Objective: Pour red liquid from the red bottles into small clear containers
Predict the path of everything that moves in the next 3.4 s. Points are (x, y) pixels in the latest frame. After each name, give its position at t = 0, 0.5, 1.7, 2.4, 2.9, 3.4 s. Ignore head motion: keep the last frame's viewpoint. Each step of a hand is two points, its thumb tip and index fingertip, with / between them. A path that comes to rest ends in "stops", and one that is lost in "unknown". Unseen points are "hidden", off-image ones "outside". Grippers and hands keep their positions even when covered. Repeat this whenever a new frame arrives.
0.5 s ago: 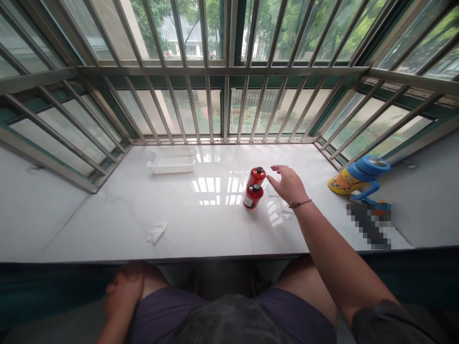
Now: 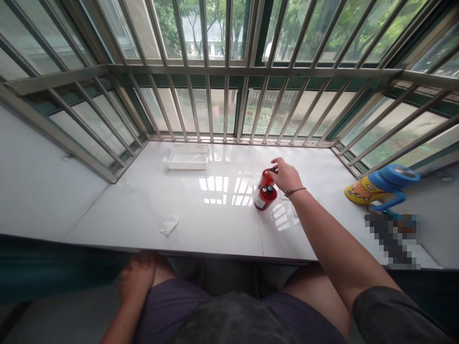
red bottle with black cap: (268, 178) (232, 182) (209, 202) stops
small clear square container: (293, 190) (293, 190) hidden (294, 187) (261, 185) (247, 226)
right hand: (270, 173)/(271, 164) (234, 175)/(234, 163) (278, 193)/(274, 196) (295, 184)/(292, 182) (273, 186)/(270, 180) (248, 227)/(250, 211)

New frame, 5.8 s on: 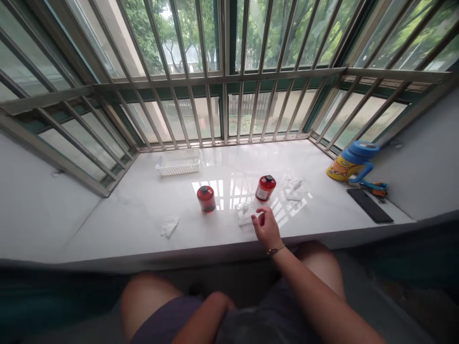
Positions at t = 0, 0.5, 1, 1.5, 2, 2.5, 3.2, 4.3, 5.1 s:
right hand: (255, 216)/(258, 212) (256, 216)/(257, 215) (255, 216)/(256, 220) (253, 216)/(255, 220) (252, 216)/(255, 211) (242, 211)/(250, 201) (242, 211)/(254, 204) (244, 212)/(252, 204) (243, 217)/(251, 200)

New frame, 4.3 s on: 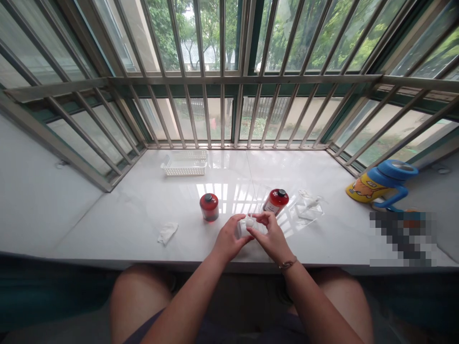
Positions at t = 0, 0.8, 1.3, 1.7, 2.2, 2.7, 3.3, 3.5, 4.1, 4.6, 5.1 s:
white pump cap with tube: (250, 221) (250, 222) (250, 222) (250, 223) (251, 222) (250, 222) (250, 221) (251, 221) (258, 216) stops
right hand: (249, 228)/(258, 219) (247, 233)/(258, 215) (247, 234)/(260, 214) (248, 232)/(263, 213) (248, 232)/(262, 213) (247, 229)/(260, 211) (249, 227)/(260, 209) (248, 225)/(259, 208) (256, 220)/(272, 204) stops

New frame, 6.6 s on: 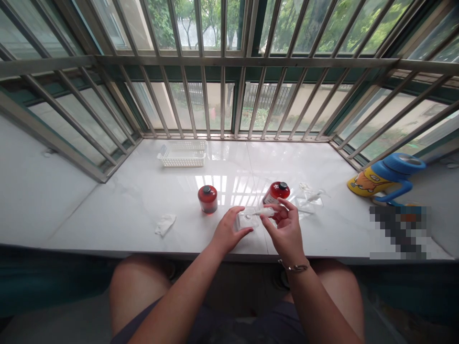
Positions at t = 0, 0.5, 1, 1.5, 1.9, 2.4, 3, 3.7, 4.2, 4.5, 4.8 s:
red bottle with black cap: (277, 194) (277, 194) (277, 194) (277, 194) (277, 194) (274, 191) (251, 175) (231, 166) stops
small clear square container: (309, 200) (309, 200) (309, 200) (309, 200) (309, 200) (309, 200) (309, 200) (309, 200) (309, 200) (302, 200) (294, 193)
white pump cap with tube: (265, 212) (266, 215) (273, 219) (284, 223) (301, 215) (284, 196) (258, 177) (256, 180) (320, 208) (310, 195) (296, 186)
right hand: (264, 216)/(279, 201) (264, 219)/(277, 204) (270, 222)/(282, 209) (288, 223)/(293, 217) (310, 216)/(311, 208) (290, 195)/(285, 194) (261, 174)/(258, 176) (260, 178)/(258, 176) (328, 208)/(325, 205) (314, 193)/(314, 194) (300, 185)/(300, 186)

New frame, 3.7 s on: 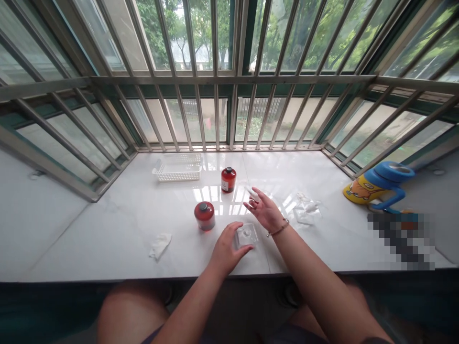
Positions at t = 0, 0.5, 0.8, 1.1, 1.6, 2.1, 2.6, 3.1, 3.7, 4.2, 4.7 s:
red bottle with black cap: (205, 215) (205, 215) (205, 215) (205, 215) (205, 215) (205, 215) (205, 215) (205, 215) (205, 215) (206, 222) (237, 324)
small clear square container: (306, 211) (306, 211) (300, 213) (292, 206) (248, 189) stops
white pump cap with tube: (253, 195) (320, 222) (308, 208) (294, 199) (250, 183) (287, 195) (307, 202) stops
left hand: (250, 246)/(243, 225) (249, 245)/(243, 224) (249, 246)/(243, 225) (249, 245)/(243, 225) (250, 246)/(243, 226) (249, 246)/(243, 225) (249, 245)/(243, 225) (250, 247)/(244, 225) (214, 226)/(193, 208) (217, 226)/(202, 211) (235, 331)/(234, 298)
right hand: (257, 192)/(255, 189) (327, 221)/(325, 217) (313, 206)/(312, 206) (298, 197)/(298, 198) (253, 178)/(254, 179) (292, 192)/(293, 196) (309, 199)/(315, 205) (291, 216)/(292, 215) (274, 265)/(273, 259) (262, 291)/(256, 288) outside/(244, 317)

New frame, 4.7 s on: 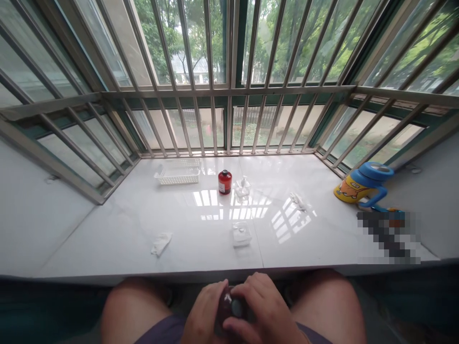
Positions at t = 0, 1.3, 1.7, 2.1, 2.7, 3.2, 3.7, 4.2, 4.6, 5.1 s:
right hand: (226, 326)/(235, 299) (236, 312)/(231, 305) (238, 314)/(234, 306) (239, 315)/(231, 300) (238, 319)/(231, 307) (236, 321)/(234, 307) (234, 322)/(234, 303) (235, 313)/(231, 304) (231, 324)/(228, 309) (234, 318)/(232, 305)

